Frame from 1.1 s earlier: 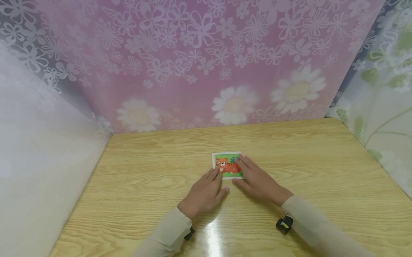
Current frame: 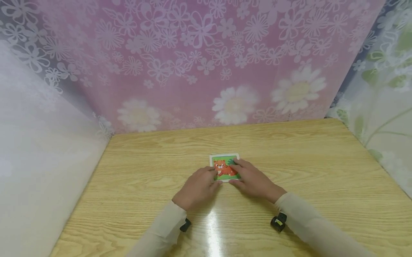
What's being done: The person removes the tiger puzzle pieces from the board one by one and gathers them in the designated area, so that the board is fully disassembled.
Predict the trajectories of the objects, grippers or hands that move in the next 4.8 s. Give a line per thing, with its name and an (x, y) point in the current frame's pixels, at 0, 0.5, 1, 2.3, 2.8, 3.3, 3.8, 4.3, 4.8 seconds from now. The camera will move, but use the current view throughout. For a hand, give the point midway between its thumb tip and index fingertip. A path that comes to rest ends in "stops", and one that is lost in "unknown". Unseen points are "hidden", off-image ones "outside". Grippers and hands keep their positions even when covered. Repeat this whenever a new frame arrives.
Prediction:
left hand: (224, 179) (218, 168) (217, 161) stops

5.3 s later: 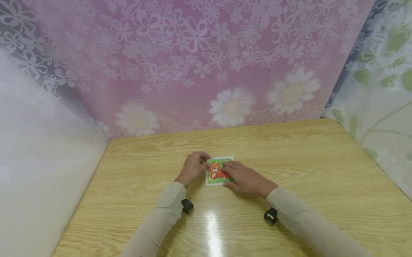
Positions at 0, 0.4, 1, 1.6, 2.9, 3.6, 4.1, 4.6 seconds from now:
green corner puzzle piece with tiger ear: (212, 163) (207, 162) (188, 163) (176, 166) stops
left hand: (215, 162) (210, 159) (190, 160) (180, 163) (179, 164) (200, 164) (212, 170) (214, 172)

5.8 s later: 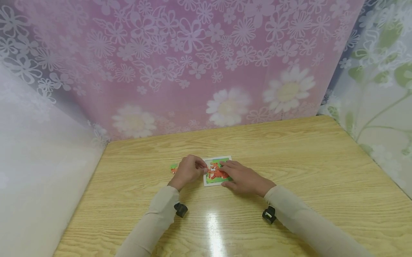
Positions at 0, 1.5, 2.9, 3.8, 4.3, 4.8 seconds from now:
puzzle piece with tiger face: (211, 170) (178, 173) (175, 175) (175, 175) hidden hidden
left hand: (212, 169) (180, 170) (176, 174) (177, 173) (191, 172) (207, 176)

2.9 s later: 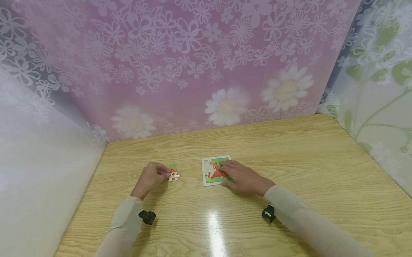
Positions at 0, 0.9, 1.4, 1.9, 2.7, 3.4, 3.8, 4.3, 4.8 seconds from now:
green corner puzzle piece with tiger paws: (210, 178) (210, 178) (210, 178) (210, 178) (210, 178) (210, 178) (209, 177) (207, 177) (190, 177)
left hand: (175, 174) (176, 173) (190, 172) (206, 176) (212, 179) (212, 178) (212, 176) (209, 173) (191, 174)

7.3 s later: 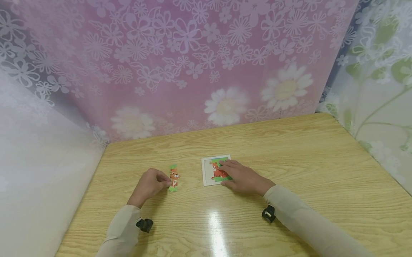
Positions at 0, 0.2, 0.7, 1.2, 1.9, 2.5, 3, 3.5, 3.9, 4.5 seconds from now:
mostly green edge puzzle piece: (216, 161) (216, 161) (216, 161) (216, 161) (216, 161) (216, 161) (216, 161) (213, 159) (200, 158) (186, 163)
left hand: (175, 183) (179, 179) (200, 167) (213, 162) (216, 162) (215, 162) (215, 162) (212, 160) (199, 160) (186, 164)

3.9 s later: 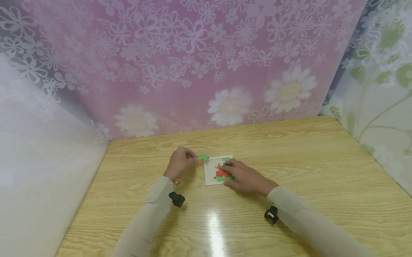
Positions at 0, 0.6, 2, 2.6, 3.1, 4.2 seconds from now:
mostly green edge puzzle piece: (203, 158) (189, 162) (188, 166) hidden hidden (186, 166)
left hand: (201, 160) (189, 163) (186, 165) (199, 163) (210, 164) (222, 168)

